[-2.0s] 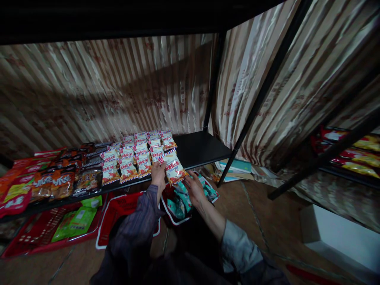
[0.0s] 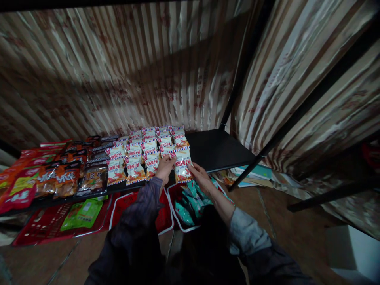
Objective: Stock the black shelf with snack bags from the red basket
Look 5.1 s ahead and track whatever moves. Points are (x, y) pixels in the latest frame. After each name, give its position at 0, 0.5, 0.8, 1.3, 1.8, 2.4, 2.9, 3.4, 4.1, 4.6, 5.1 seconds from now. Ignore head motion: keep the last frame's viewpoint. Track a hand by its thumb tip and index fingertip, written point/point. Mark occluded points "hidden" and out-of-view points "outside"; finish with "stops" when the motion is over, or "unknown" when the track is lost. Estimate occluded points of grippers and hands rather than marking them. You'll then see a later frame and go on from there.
white shrimp snack bag with striped edges: (182, 165) (186, 139) (183, 137) (182, 140) (183, 142) (184, 143) (183, 143) (178, 143) (169, 142) (169, 145) (175, 144)
left hand: (179, 156)/(176, 159) (181, 135)/(179, 135) (177, 130)/(175, 131) (174, 135)/(174, 134) (173, 138)/(170, 135) (174, 136)/(169, 133) (171, 133)/(170, 133) (171, 131)/(170, 130) (156, 134)/(154, 131) (158, 137)/(154, 132) (149, 135)/(150, 135)
right hand: (188, 166)/(184, 164) (187, 140)/(187, 137) unknown

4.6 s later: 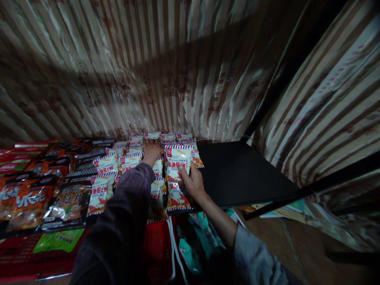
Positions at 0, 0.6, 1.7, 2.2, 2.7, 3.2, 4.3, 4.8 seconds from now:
white shrimp snack bag with striped edges: (178, 165) (186, 164) (183, 161) (183, 159) (205, 196) (211, 194) (198, 169) (197, 169)
left hand: (162, 147)/(157, 141) (151, 144)/(152, 142) (167, 155)/(166, 152) (176, 145)/(175, 150) (205, 200)/(200, 190) (207, 196)/(202, 186) (200, 179)/(189, 168) (201, 179)/(192, 168)
right hand: (181, 167)/(181, 166) (188, 169)/(188, 165) (186, 157)/(183, 158) (187, 157)/(184, 152) (212, 191)/(206, 186) (221, 196)/(213, 188) (204, 169)/(202, 167) (203, 168)/(201, 166)

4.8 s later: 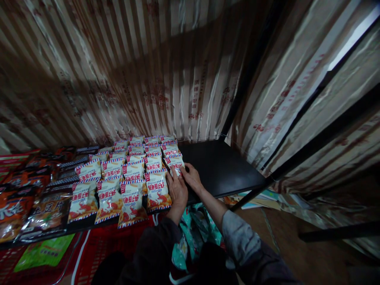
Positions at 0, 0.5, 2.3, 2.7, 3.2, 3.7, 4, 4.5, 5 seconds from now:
right hand: (181, 166)/(181, 165) (184, 166)/(185, 162) (154, 183)/(152, 178) (161, 182)/(158, 177) (157, 183)/(155, 179) (146, 193)/(148, 178) (148, 197)/(150, 181) (150, 196)/(150, 180) (151, 193)/(154, 176)

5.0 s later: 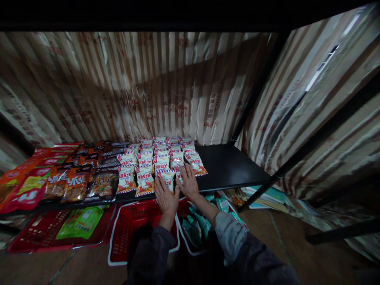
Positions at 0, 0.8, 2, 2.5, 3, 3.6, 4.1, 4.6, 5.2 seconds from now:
left hand: (175, 186)/(160, 177) (173, 175)/(159, 169) (170, 181)/(161, 174) (169, 175)/(159, 167) (172, 174)/(162, 166) (170, 176)/(162, 168) (171, 179)/(163, 170) (167, 172)/(158, 163) (170, 180)/(165, 169)
right hand: (178, 179)/(181, 166) (179, 175)/(180, 164) (178, 182)/(174, 172) (179, 176)/(177, 166) (179, 175)/(177, 166) (179, 175)/(179, 165) (177, 181)/(176, 170) (170, 167)/(168, 160) (159, 155)/(159, 152)

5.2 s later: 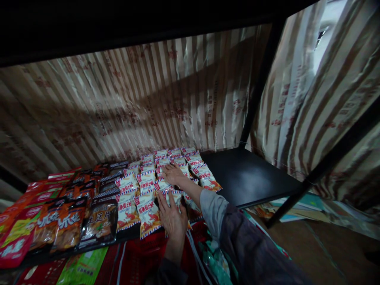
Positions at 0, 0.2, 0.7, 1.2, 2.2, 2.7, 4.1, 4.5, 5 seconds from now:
white shrimp snack bag with striped edges: (173, 209) (173, 211) (174, 216) (176, 221) (175, 222) (182, 231) (203, 228) (222, 194) (215, 188)
left hand: (177, 205)/(169, 191) (178, 208)/(171, 194) (178, 209)/(169, 196) (179, 214)/(170, 199) (166, 202)/(161, 196) (179, 209)/(174, 208) (201, 229)/(199, 226) (226, 210)/(211, 194) (223, 207)/(208, 188)
right hand: (161, 173)/(161, 169) (160, 177)/(161, 174) (182, 183)/(181, 173) (198, 210)/(195, 195) (182, 229)/(183, 206) (186, 226)/(183, 209) (212, 233)/(207, 209) (229, 198)/(226, 183) (221, 189)/(219, 180)

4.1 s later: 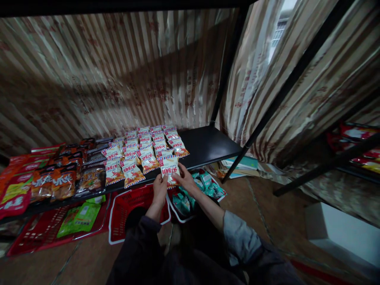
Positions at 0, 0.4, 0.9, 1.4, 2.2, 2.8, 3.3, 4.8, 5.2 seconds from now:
white shrimp snack bag with striped edges: (170, 172) (187, 153) (184, 151) stops
white shrimp snack bag with striped edges: (148, 160) (148, 160) (148, 160) (148, 160) (148, 160) (148, 160) (147, 155) stops
left hand: (168, 173)/(169, 173) (188, 163)/(180, 154) (188, 163)/(179, 151) (187, 162)/(180, 152) (188, 169)/(186, 158) (177, 173)/(177, 162) (150, 162)/(144, 156) (148, 155)/(141, 151) (148, 156)/(141, 152)
right hand: (174, 173)/(175, 163) (191, 155)/(192, 147) (189, 152)/(189, 147) (188, 153)/(188, 148) (187, 152)/(190, 145) (189, 154)/(191, 145) (149, 155)/(150, 148) stops

